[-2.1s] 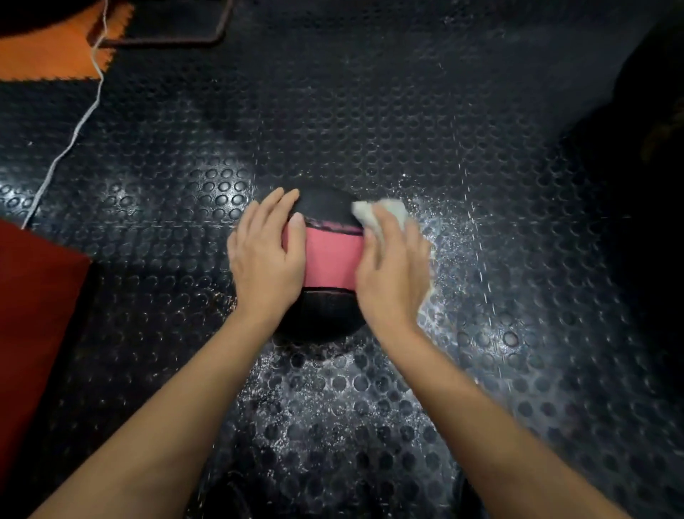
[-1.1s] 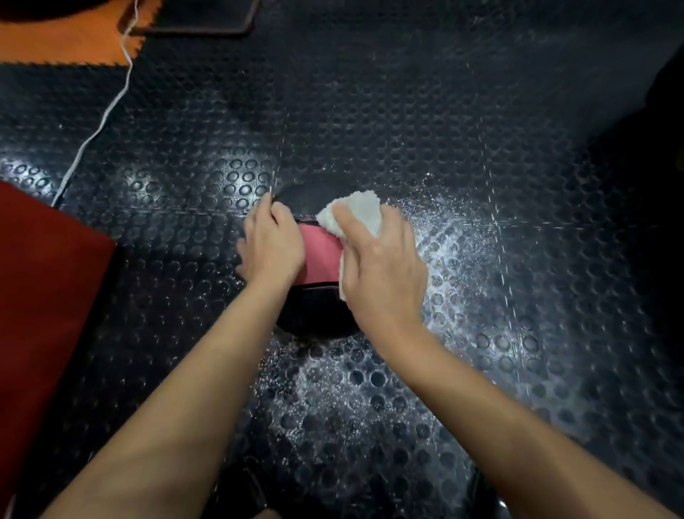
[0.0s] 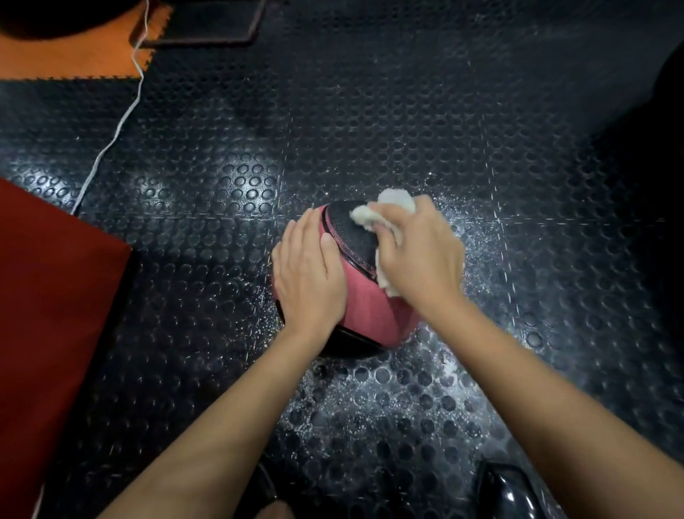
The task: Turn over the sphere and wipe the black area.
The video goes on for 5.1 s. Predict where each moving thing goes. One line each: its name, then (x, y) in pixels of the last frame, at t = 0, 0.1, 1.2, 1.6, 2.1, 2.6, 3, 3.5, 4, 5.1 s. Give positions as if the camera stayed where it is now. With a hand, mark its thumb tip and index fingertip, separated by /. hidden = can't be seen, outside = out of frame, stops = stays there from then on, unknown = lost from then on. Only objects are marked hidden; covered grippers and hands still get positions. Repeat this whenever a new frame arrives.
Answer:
pink and black medicine ball: (353, 278) (352, 277) (353, 279) (349, 273) (333, 282) (328, 284) (332, 288) (337, 287) (332, 287) (318, 282)
white cleaning cloth: (389, 225) (389, 221) (396, 219) (390, 211) (377, 238) (379, 253) (367, 229) (399, 234) (382, 271) (389, 282)
left hand: (322, 235)/(315, 207) (322, 234)/(315, 205) (319, 241)/(319, 210) (340, 202)/(340, 184) (309, 222)/(306, 204) (309, 216)/(307, 197) (316, 225)/(316, 204) (327, 224)/(322, 202) (338, 225)/(314, 203) (330, 243)/(324, 218)
right hand: (376, 221)/(365, 204) (387, 192)/(379, 182) (384, 196)/(377, 194) (386, 192)/(383, 182) (369, 226)/(366, 209) (358, 252)/(358, 227) (353, 202)/(350, 200) (381, 209)/(381, 224) (367, 260)/(362, 235) (392, 256)/(388, 247)

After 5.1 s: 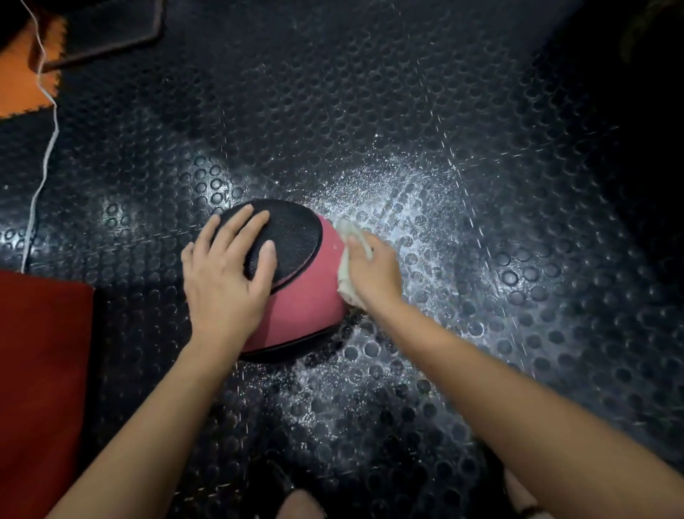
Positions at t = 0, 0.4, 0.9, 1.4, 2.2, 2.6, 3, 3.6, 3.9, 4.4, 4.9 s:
pink and black medicine ball: (271, 280) (264, 281) (261, 278) (261, 279) (275, 277) (271, 281) (271, 284) (275, 287) (270, 292) (267, 294) (248, 309)
white cleaning cloth: (351, 260) (329, 242) (330, 239) (347, 273) (376, 296) (336, 259) (288, 252) (298, 212) (309, 220) (326, 229) (277, 276)
left hand: (270, 239)/(263, 213) (256, 238)/(246, 208) (250, 231)/(239, 204) (234, 228)/(227, 205) (259, 248)/(266, 215) (240, 223)/(224, 203) (234, 236)/(228, 209) (246, 242)/(239, 213) (241, 253)/(239, 222) (231, 253)/(234, 222) (204, 247)/(190, 234)
right hand: (346, 233)/(342, 225) (327, 214)/(322, 201) (313, 219)/(310, 209) (341, 232)/(330, 256) (358, 260)/(350, 281) (324, 242)/(323, 223) (272, 260)/(262, 238) (282, 192)/(276, 194) (289, 202)/(287, 196) (312, 201)/(313, 224) (258, 280)/(248, 255)

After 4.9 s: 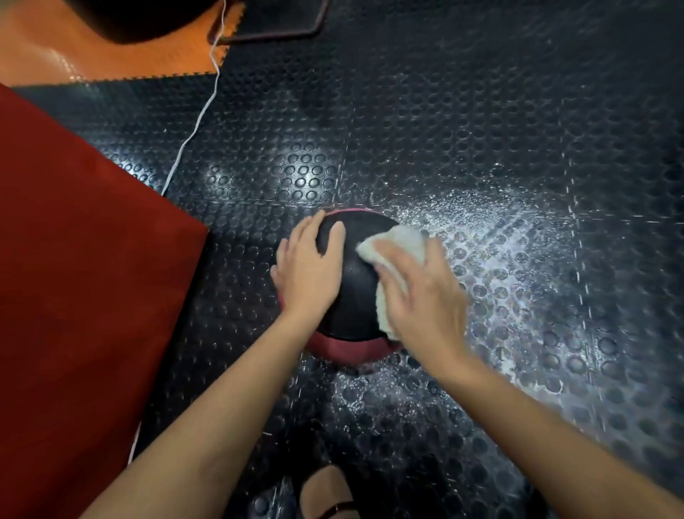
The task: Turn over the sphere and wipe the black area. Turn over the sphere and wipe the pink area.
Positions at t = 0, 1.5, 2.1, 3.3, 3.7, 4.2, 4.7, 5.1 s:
pink and black medicine ball: (351, 287) (366, 295) (369, 297) (416, 270) (430, 267) (438, 271) stops
white cleaning cloth: (395, 265) (449, 323) (466, 316) (472, 235) (453, 240) (470, 199) (428, 208) (495, 208)
left hand: (337, 221)/(321, 207) (349, 241)/(348, 214) (300, 248)/(314, 257) (426, 258)/(388, 195) (444, 276)/(391, 197) (464, 286)/(405, 197) (470, 293)/(402, 202) (469, 290)/(404, 202)
right hand: (379, 263)/(374, 240) (439, 280)/(426, 294) (469, 280)/(447, 302) (467, 230)/(457, 208) (445, 258)/(429, 241) (466, 178)/(450, 174) (423, 225)/(405, 215) (484, 191)/(476, 191)

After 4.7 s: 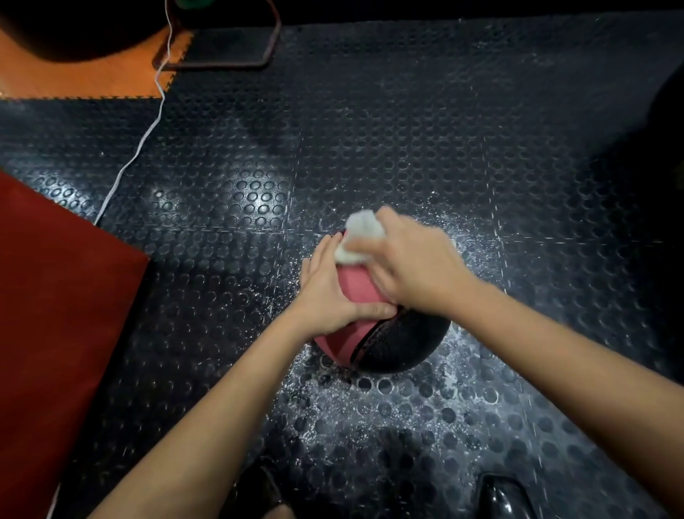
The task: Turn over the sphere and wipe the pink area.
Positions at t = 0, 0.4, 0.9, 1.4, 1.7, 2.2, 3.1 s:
pink and black medicine ball: (377, 299) (381, 297) (374, 292) (367, 276) stops
white cleaning cloth: (363, 238) (427, 235) (450, 282) (457, 236) (501, 283) (505, 300) (479, 314)
left hand: (403, 318)/(343, 231) (403, 314)/(344, 231) (395, 287)/(334, 233) (390, 263)/(358, 202) (383, 263)/(339, 210) (393, 239)/(365, 192) (392, 252)/(368, 200)
right hand: (359, 254)/(344, 245) (416, 220)/(411, 219) (452, 259)/(448, 255) (468, 202)/(482, 187) (490, 273)/(507, 267) (490, 285)/(521, 235) (443, 318)/(452, 288)

